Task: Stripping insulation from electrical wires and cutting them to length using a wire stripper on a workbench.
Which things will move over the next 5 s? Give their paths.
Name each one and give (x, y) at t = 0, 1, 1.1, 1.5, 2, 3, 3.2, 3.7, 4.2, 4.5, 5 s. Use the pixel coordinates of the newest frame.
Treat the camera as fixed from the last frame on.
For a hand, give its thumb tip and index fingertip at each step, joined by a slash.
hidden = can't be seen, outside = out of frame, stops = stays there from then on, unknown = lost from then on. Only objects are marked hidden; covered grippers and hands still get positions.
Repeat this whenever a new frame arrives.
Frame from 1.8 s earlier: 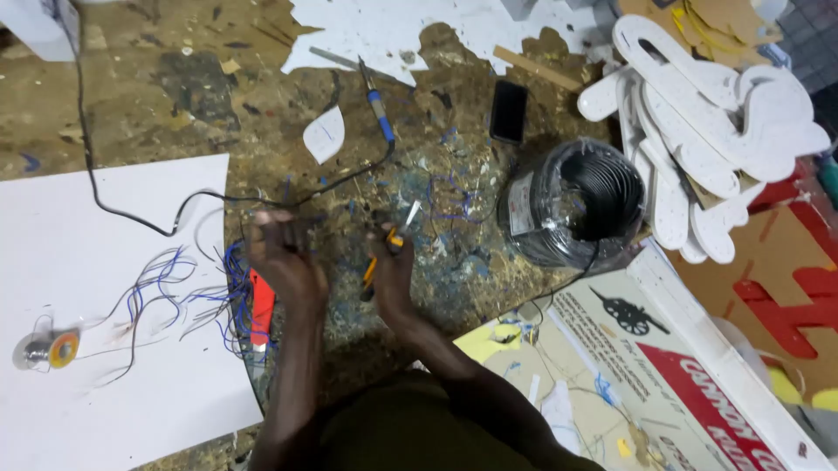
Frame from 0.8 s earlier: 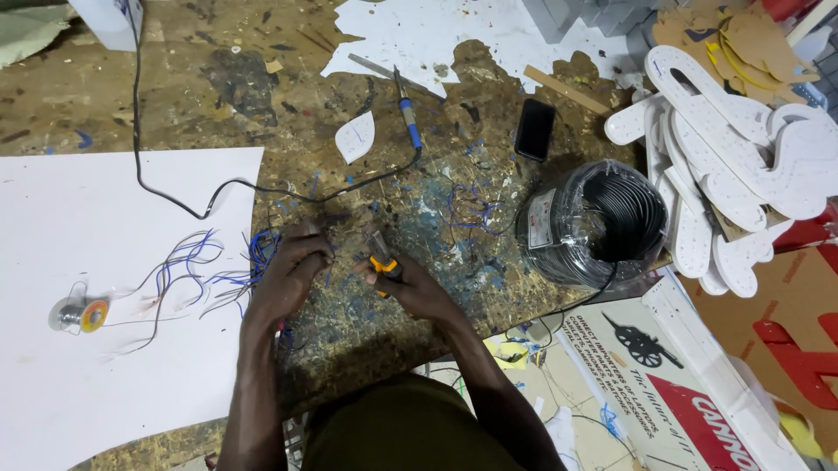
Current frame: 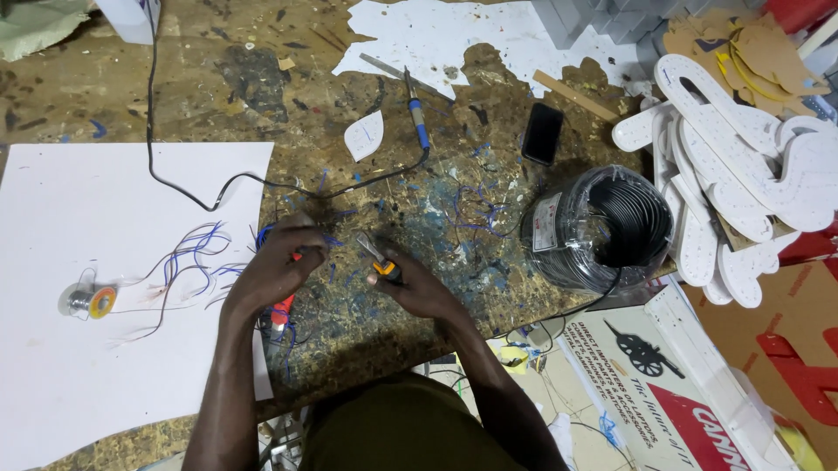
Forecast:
orange and black pliers: (384, 267) (377, 251) (383, 251) (388, 253) (395, 255) (379, 261) (384, 261) (389, 254) (392, 257) (392, 257) (375, 246)
short blue wire: hidden hidden hidden hidden hidden hidden hidden hidden hidden (350, 251) (310, 272)
left hand: (320, 255)/(325, 262) (356, 219)/(368, 226) (349, 221)/(364, 234) (437, 213)/(452, 212) (345, 237)/(357, 228) (325, 253)/(323, 230) (320, 255)/(319, 236) (376, 257)/(380, 250) (377, 268)/(384, 270) (371, 265)/(360, 264) (346, 234)/(349, 239)
right hand: (371, 274)/(370, 239) (361, 253)/(366, 240) (366, 254)/(373, 243) (383, 246)/(391, 246) (377, 251)/(376, 258) (365, 270)/(360, 267) (367, 266)/(356, 260) (371, 259)/(371, 226) (377, 269)/(374, 232) (365, 262)/(381, 234) (350, 252)/(346, 243)

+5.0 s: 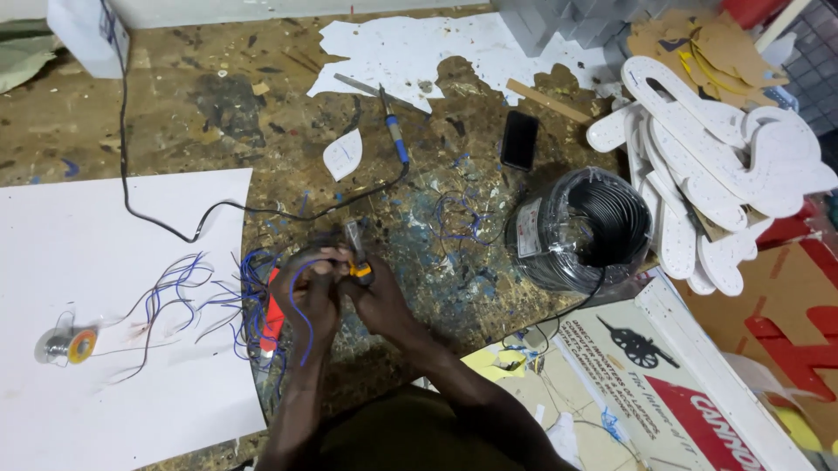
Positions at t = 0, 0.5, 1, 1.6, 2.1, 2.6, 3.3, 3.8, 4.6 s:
orange and black pliers: (359, 266) (388, 248) (383, 264) (375, 262) (381, 265) (362, 261) (364, 275) (365, 284) (357, 281)
short blue wire: (293, 298) (259, 208) (347, 226) (351, 269) (348, 253) (320, 216) (390, 190) hidden hidden
left hand: (327, 257)/(331, 261) (291, 208)/(307, 224) (344, 248)/(343, 261) (332, 264)/(341, 278) (346, 264)/(355, 263) (332, 221)/(343, 230) (397, 204)/(405, 203) (362, 247)/(369, 239) (288, 247)/(288, 241)
right hand: (334, 273)/(330, 264) (367, 248)/(376, 242) (363, 269)/(361, 268) (363, 269)/(365, 244) (363, 274)/(360, 271) (342, 267)/(331, 244) (383, 276)/(376, 272) (350, 283)/(347, 276) (338, 296)/(332, 270)

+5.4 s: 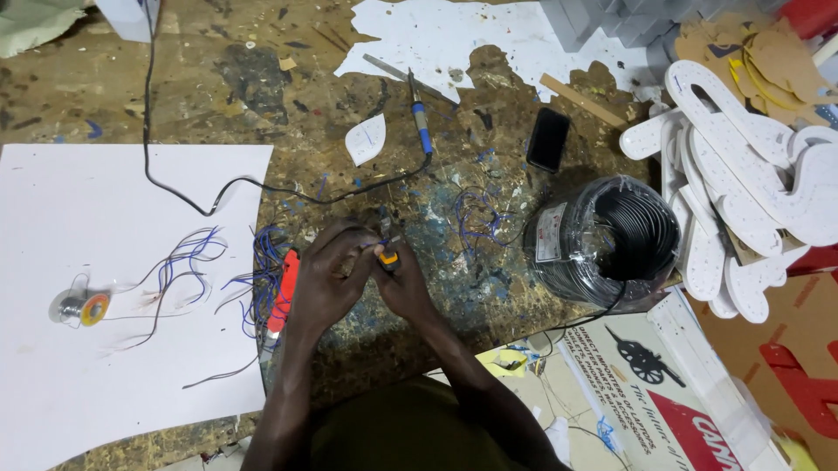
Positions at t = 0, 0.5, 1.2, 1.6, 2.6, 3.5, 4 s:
orange and black pliers: (388, 255) (402, 254) (406, 259) (390, 265) (395, 253) stops
short blue wire: (377, 247) hidden hidden (362, 232) (343, 206) (378, 239) (362, 254)
left hand: (372, 242)/(380, 238) (389, 261)/(400, 261) (385, 266)/(395, 264) (368, 256)/(379, 248) (346, 219)/(349, 247) (347, 243)/(346, 248) (342, 242)/(340, 234)
right hand: (381, 259)/(378, 251) (399, 258)/(389, 223) (389, 260)/(400, 240) (373, 264)/(381, 247) (378, 251)/(385, 249) (389, 272)/(386, 243) (383, 263)/(385, 242)

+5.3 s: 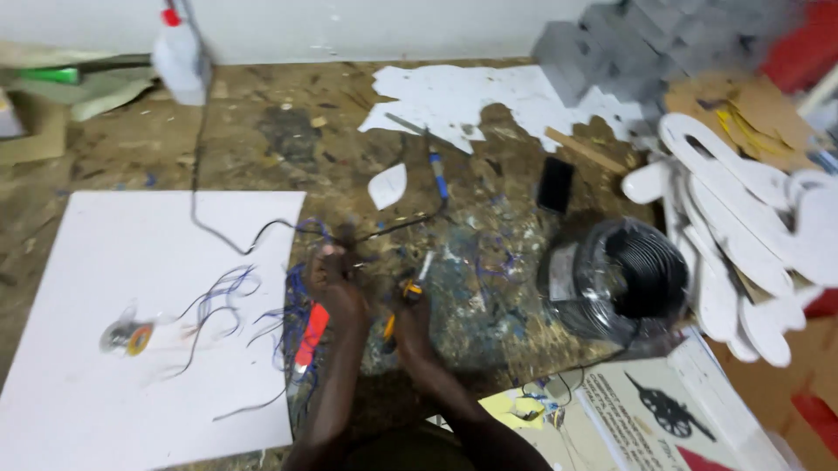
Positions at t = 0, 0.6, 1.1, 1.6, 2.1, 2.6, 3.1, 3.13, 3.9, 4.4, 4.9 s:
orange and black pliers: (411, 288) (361, 295) (387, 288) (339, 306) (349, 318) (387, 287) (440, 269) (442, 270) (423, 285) (370, 299) (384, 307)
short blue wire: (314, 229) (429, 216) hidden hidden hidden hidden hidden hidden hidden hidden hidden
left hand: (335, 249)/(344, 259) (426, 241)/(435, 234) (330, 253)/(332, 246) (248, 283)/(247, 276) (300, 245)/(306, 234) (338, 242)/(343, 232) (424, 280)/(430, 270) (426, 280)/(433, 270) (387, 295)/(413, 282) (348, 310)/(341, 300) (371, 296)/(380, 283)
right hand: (392, 297)/(398, 289) (376, 303)/(375, 298) (367, 287)/(378, 277) (324, 297)/(322, 307) (338, 310)/(339, 306) (367, 285)/(367, 288) (431, 267)/(426, 249) (433, 267)/(428, 249) (426, 291)/(418, 263) (353, 303)/(360, 285) (356, 314)/(355, 307)

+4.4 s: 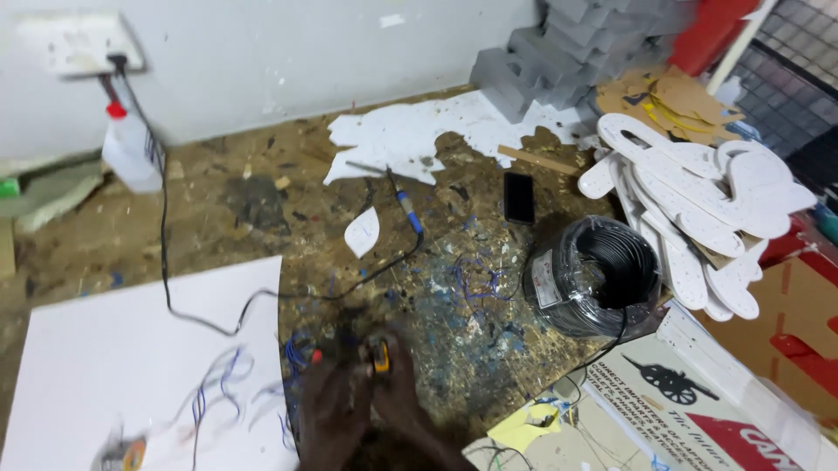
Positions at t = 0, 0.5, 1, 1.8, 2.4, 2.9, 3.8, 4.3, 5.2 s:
orange and black pliers: (380, 356) (395, 361) (398, 353) (380, 356) (422, 339) (432, 317) (422, 320) (396, 350) (428, 345)
left hand: (363, 375)/(354, 366) (383, 356)/(389, 340) (395, 343)/(398, 344) (323, 353)/(325, 362) (375, 336)/(378, 341) (383, 332)/(378, 339) (376, 366)/(377, 371) (377, 325)/(381, 321) (348, 315)/(363, 325)
right hand: (363, 363)/(366, 344) (369, 375)/(367, 368) (377, 375)/(379, 359) (363, 380)/(367, 388) (410, 337)/(409, 329) (425, 330)/(432, 295) (407, 328)/(404, 316) (382, 368)/(381, 371) (402, 347)/(416, 334)

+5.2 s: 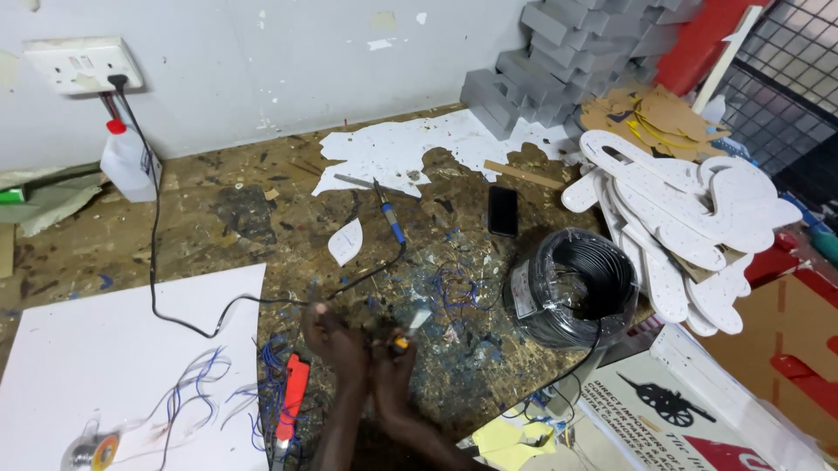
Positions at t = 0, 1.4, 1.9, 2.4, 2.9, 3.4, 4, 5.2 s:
orange and black pliers: (402, 341) (384, 359) (378, 349) (364, 317) (369, 323) (364, 341) (359, 337) (356, 340)
left hand: (319, 307)/(334, 318) (296, 329)/(306, 331) (355, 342)/(362, 339) (302, 320)/(299, 317) (318, 322)/(323, 314) (343, 320)/(350, 317) (338, 324)/(343, 324) (339, 332)/(342, 333)
right hand: (376, 343)/(391, 331) (369, 353)/(368, 348) (362, 347)/(358, 344) (354, 328)/(356, 333) (352, 327)/(354, 339) (357, 355)/(353, 344) (351, 352)/(350, 343) (349, 357)/(347, 344)

